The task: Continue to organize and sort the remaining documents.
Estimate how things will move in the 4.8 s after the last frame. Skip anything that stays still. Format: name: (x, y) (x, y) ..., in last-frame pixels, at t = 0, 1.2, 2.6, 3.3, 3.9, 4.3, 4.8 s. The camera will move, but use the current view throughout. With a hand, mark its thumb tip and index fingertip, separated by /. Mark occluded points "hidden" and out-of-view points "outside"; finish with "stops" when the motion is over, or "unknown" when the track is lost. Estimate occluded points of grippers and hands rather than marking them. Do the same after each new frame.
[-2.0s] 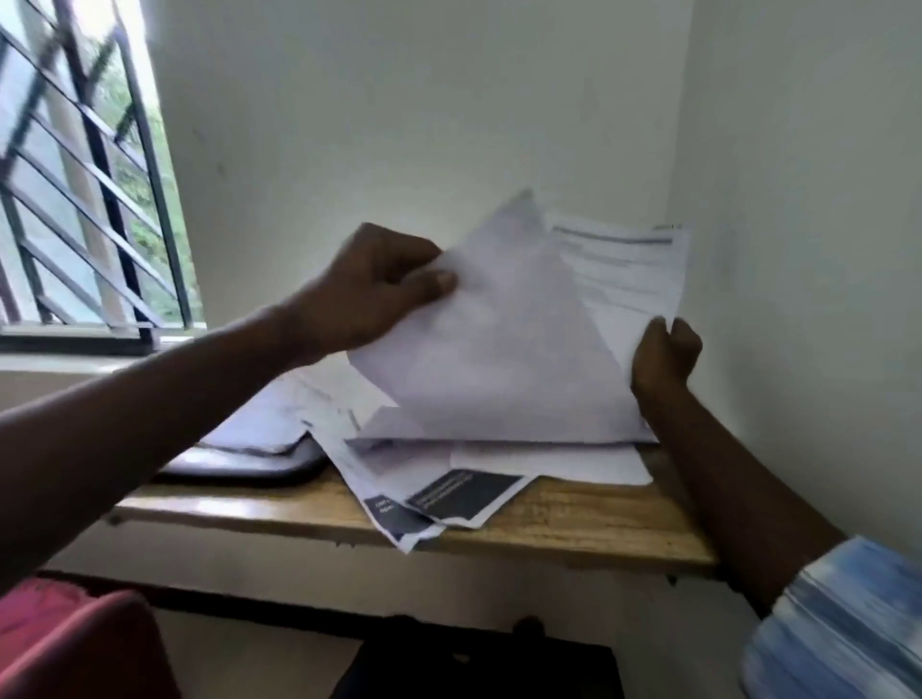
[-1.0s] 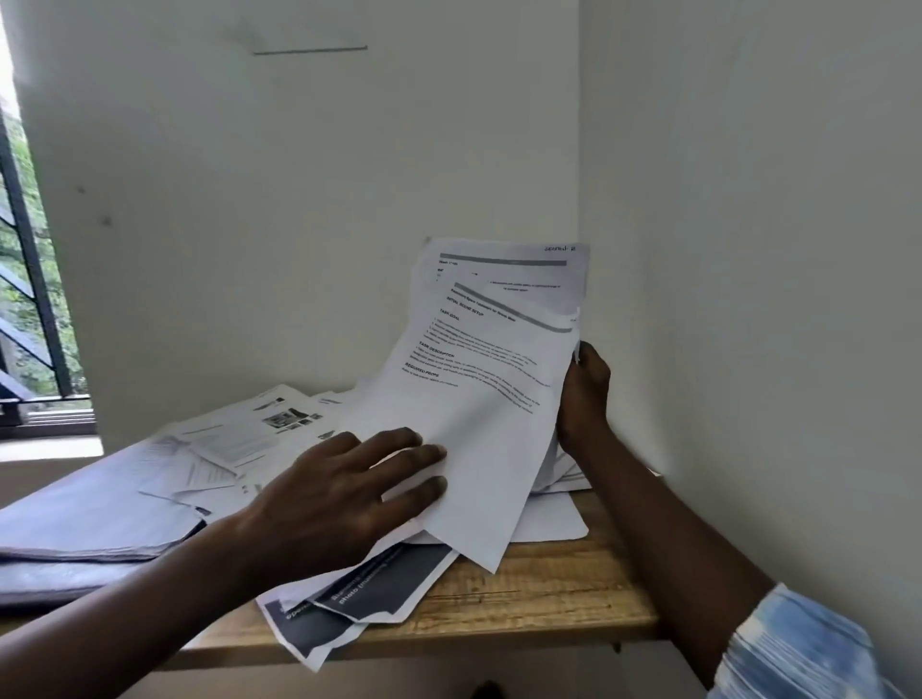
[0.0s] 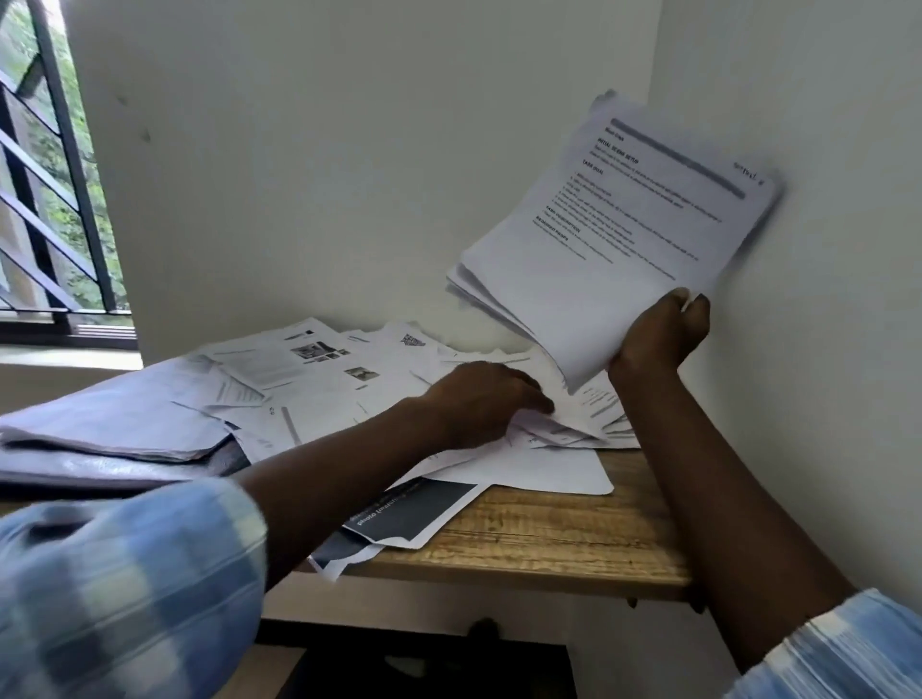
stack of printed white sheets: (612, 238) (640, 248) (599, 325) (508, 329) (394, 362) (392, 319) (394, 322)
loose printed sheets with photos: (281, 363) (281, 363) (281, 363) (281, 363) (281, 363) (258, 363) (268, 383)
left hand: (501, 401)/(554, 399) (560, 303)/(570, 314) (491, 394)/(472, 393) (232, 366)/(209, 349) (145, 376)/(87, 387) (209, 376)/(203, 376) (257, 333)/(284, 301)
right hand: (669, 302)/(668, 313) (651, 304)/(641, 288) (640, 343)/(630, 331) (562, 333)/(558, 354) (452, 366)/(446, 379) (444, 326)/(446, 325) (448, 323)/(442, 338)

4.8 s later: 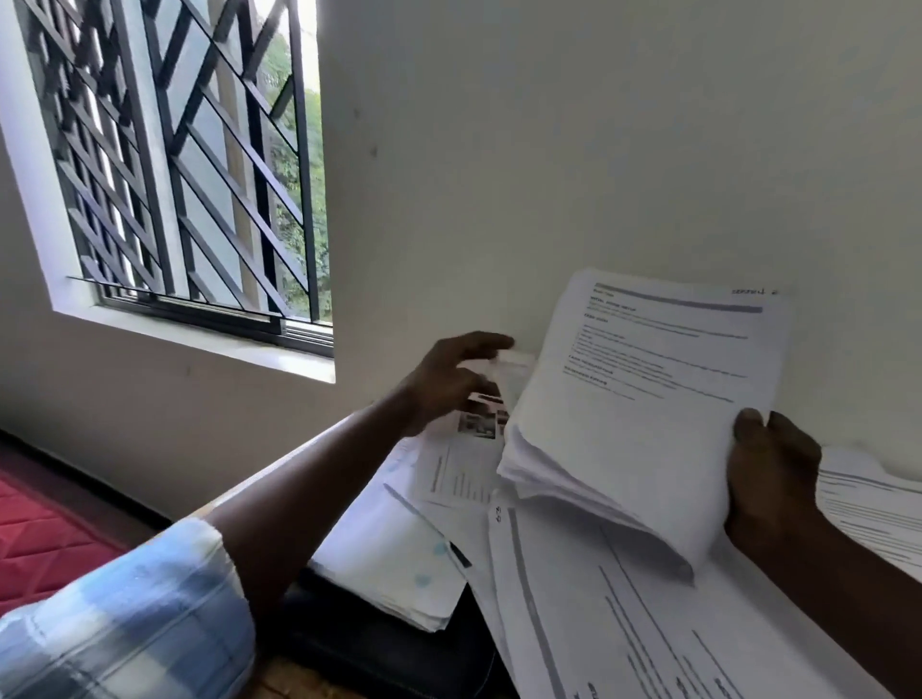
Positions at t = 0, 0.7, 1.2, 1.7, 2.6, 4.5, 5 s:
stack of printed white sheets: (648, 404) (673, 462) (701, 465) (742, 461) (690, 444) (804, 438) (795, 463)
papers with blue ink spots: (392, 555) (392, 555) (392, 555) (392, 555) (395, 509) (419, 474) (419, 474)
loose printed sheets with photos: (468, 447) (486, 421) (553, 426) (630, 432) (508, 461) (722, 551) (617, 539)
left hand: (473, 396)/(506, 358) (542, 500)/(554, 395) (585, 478)/(584, 408) (652, 522)/(618, 426) (407, 404)/(392, 391) (692, 550)/(706, 507) unknown
right hand: (740, 420)/(735, 448) (758, 456)/(740, 459) (800, 446)/(771, 464) (815, 496)/(793, 502) (812, 465)/(792, 466) (918, 504)/outside outside/(921, 507)

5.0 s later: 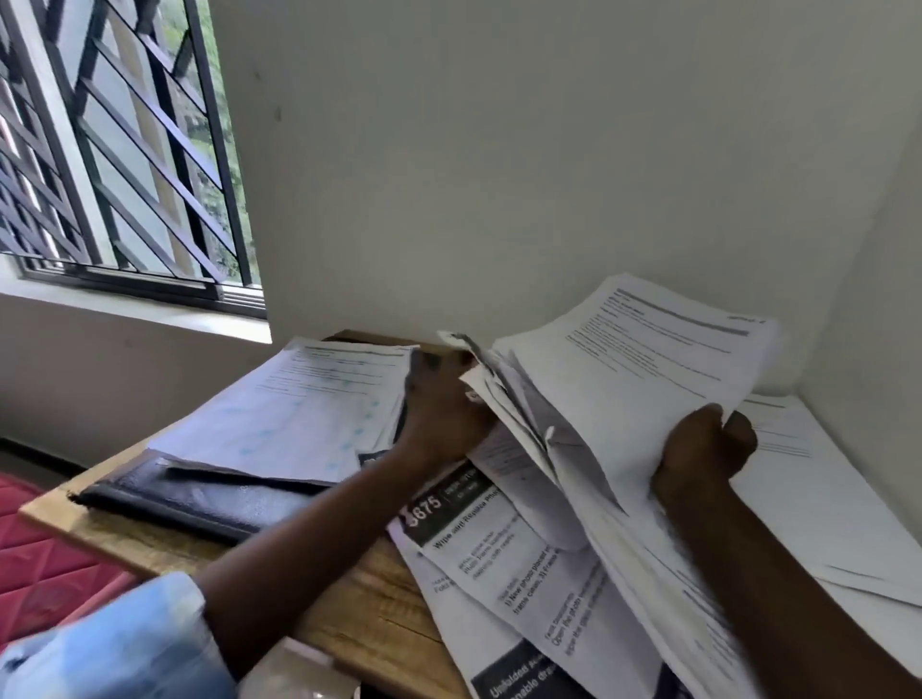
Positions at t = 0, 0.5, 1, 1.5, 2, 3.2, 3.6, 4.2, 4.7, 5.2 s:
stack of printed white sheets: (641, 382) (621, 401) (524, 357) (268, 456) (212, 444) stops
loose printed sheets with photos: (500, 452) (463, 456) (499, 439) (546, 416) (546, 416) (506, 413) (506, 400) (497, 407) (561, 390) (557, 385)
right hand: (716, 411)/(711, 405) (723, 415)/(703, 409) (614, 301)/(602, 317) (355, 390)/(360, 404) (384, 462)/(396, 417) (535, 418)/(576, 423) (518, 415)/(530, 383) (488, 443)/(506, 408) (544, 422)/(556, 399) (543, 424)/(555, 415)

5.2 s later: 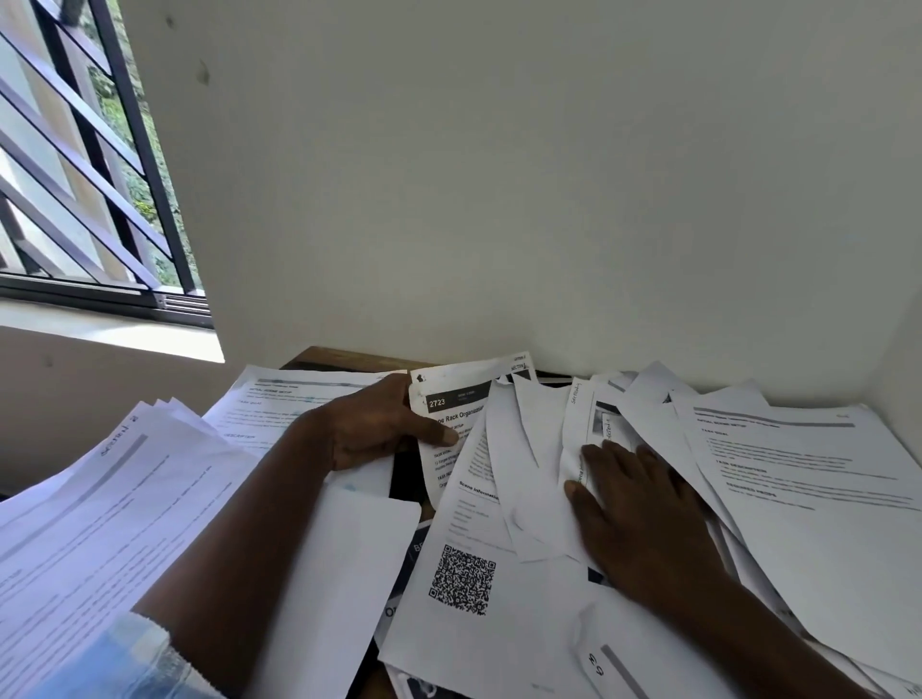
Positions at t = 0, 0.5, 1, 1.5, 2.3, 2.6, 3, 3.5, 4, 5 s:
sheets with dark header bars: (454, 415) (454, 407) (458, 408) (420, 334) (344, 294) (353, 234) (490, 289) (553, 474) (542, 491) (503, 501)
loose printed sheets with photos: (588, 429) (591, 431) (592, 435) (589, 427) (566, 420) (566, 420) (566, 420) hidden hidden hidden
left hand: (452, 447)/(476, 407) (449, 411)/(454, 398) (438, 409)/(446, 397) (349, 294)/(346, 279) (284, 292)/(294, 274) (343, 301)/(344, 283) (383, 296)/(405, 301) (461, 396)/(470, 384) (458, 405)/(467, 397) (258, 357)/(240, 334)
right hand: (575, 485)/(581, 460) (573, 488)/(587, 476) (575, 486)/(587, 472) (562, 470)/(578, 428) (392, 216)/(403, 193) (416, 148)/(418, 138) (565, 182)/(561, 189) (635, 408)/(628, 397) (644, 415)/(626, 425) (308, 443)/(311, 413)

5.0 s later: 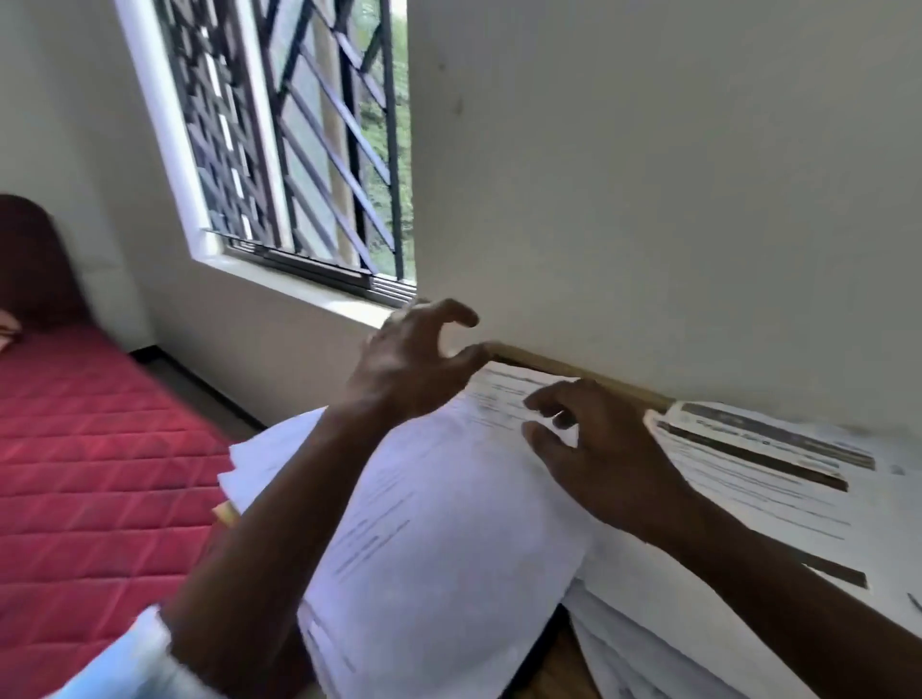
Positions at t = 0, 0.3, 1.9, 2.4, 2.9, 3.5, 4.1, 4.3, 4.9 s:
stack of printed white sheets: (439, 548) (412, 546) (389, 568) (390, 572) (390, 575) (371, 590) (361, 564) (358, 555) (395, 548)
left hand: (497, 344)/(478, 323) (368, 437)/(343, 400) (352, 433)/(336, 435) unknown
right hand: (524, 422)/(526, 399) (425, 481)/(470, 444) (375, 508)/(347, 502) unknown

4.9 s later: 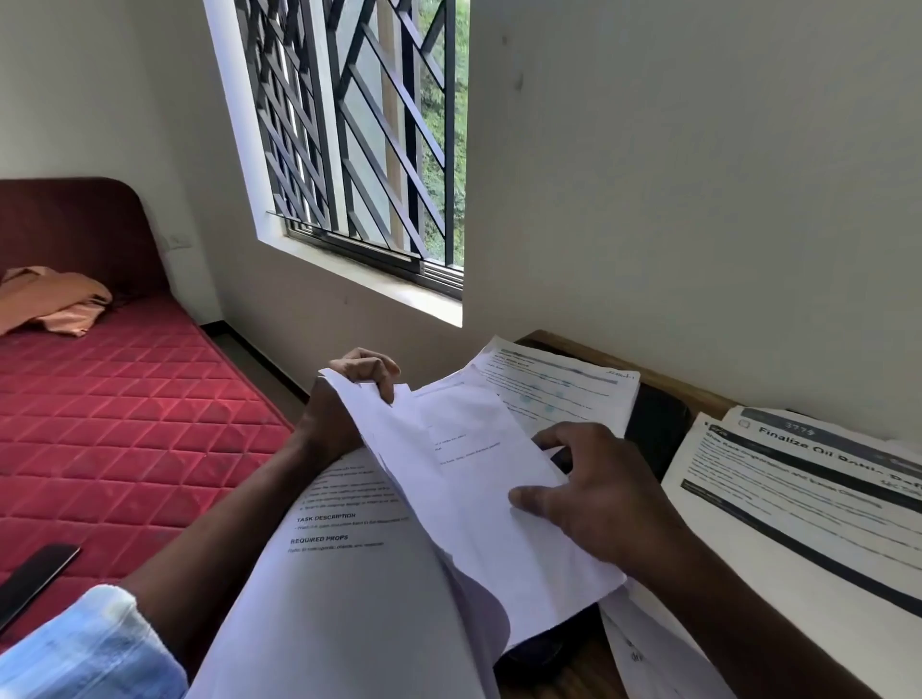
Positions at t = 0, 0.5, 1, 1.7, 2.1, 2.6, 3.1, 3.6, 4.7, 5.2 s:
stack of printed white sheets: (425, 526) (436, 519) (429, 517) (437, 561) (530, 505) (546, 539) (537, 543) (517, 549) (509, 545) (589, 500)
papers with blue ink spots: (559, 392) (559, 392) (559, 392) (559, 392) (527, 406) (489, 422) (721, 439) (677, 427) (646, 424) (530, 402)
right hand: (501, 490)/(530, 442) (538, 439)/(556, 440) (558, 367)/(500, 378) (486, 501)/(510, 451) (609, 426)/(633, 411) (626, 410)/(640, 434) (674, 458)/(690, 452) (633, 428)/(591, 463) (667, 392)/(630, 414) (692, 341)/(651, 361)

